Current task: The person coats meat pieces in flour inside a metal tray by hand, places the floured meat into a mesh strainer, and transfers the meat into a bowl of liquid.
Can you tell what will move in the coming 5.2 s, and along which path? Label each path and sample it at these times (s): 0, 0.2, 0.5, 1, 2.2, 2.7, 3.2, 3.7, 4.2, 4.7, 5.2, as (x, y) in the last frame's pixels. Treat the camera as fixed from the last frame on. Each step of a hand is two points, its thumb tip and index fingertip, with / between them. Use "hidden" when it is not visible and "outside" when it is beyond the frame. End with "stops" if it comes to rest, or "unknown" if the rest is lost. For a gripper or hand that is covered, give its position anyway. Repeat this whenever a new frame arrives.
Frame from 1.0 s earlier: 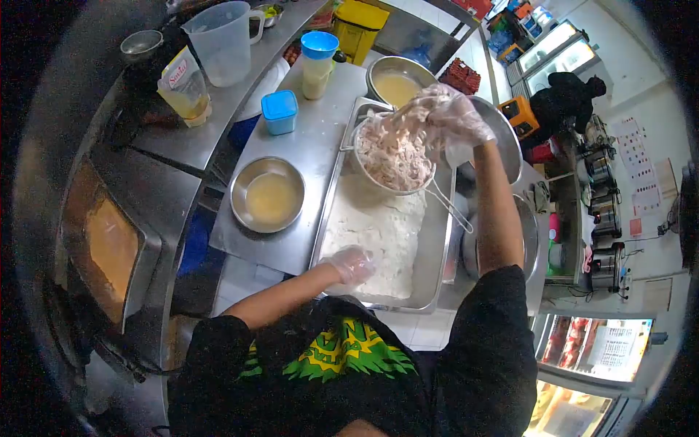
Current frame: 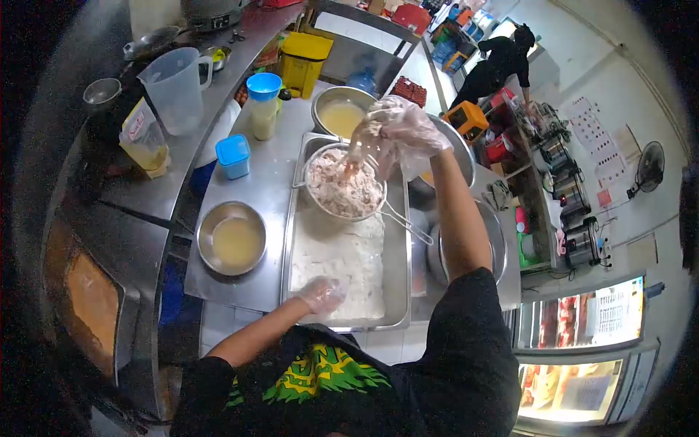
handful of floured meat pieces: (375, 133) (378, 121) (331, 131) (220, 226) (231, 239) stops
handful of floured meat pieces: hidden hidden hidden hidden hidden hidden hidden (339, 177) (356, 154) (354, 162) (359, 150)
right hand: (380, 126)/(376, 110) (382, 120)/(375, 104) (327, 146)/(319, 128) (219, 237)/(216, 226) (347, 206)/(354, 184) (347, 200)/(349, 189) (314, 188)/(332, 154) (325, 171)/(336, 159) (345, 147)/(345, 136) (354, 145)/(351, 144) (362, 135)/(363, 134)

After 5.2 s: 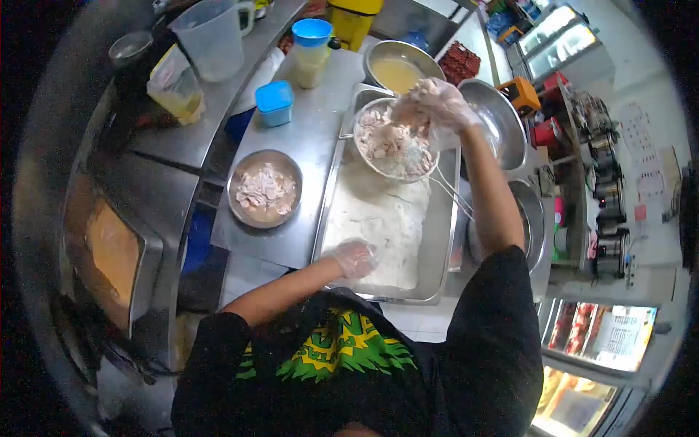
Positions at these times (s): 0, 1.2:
handful of floured meat pieces: (415, 109) (268, 187)
right hand: (420, 94)/(421, 92) (271, 178)/(263, 154)

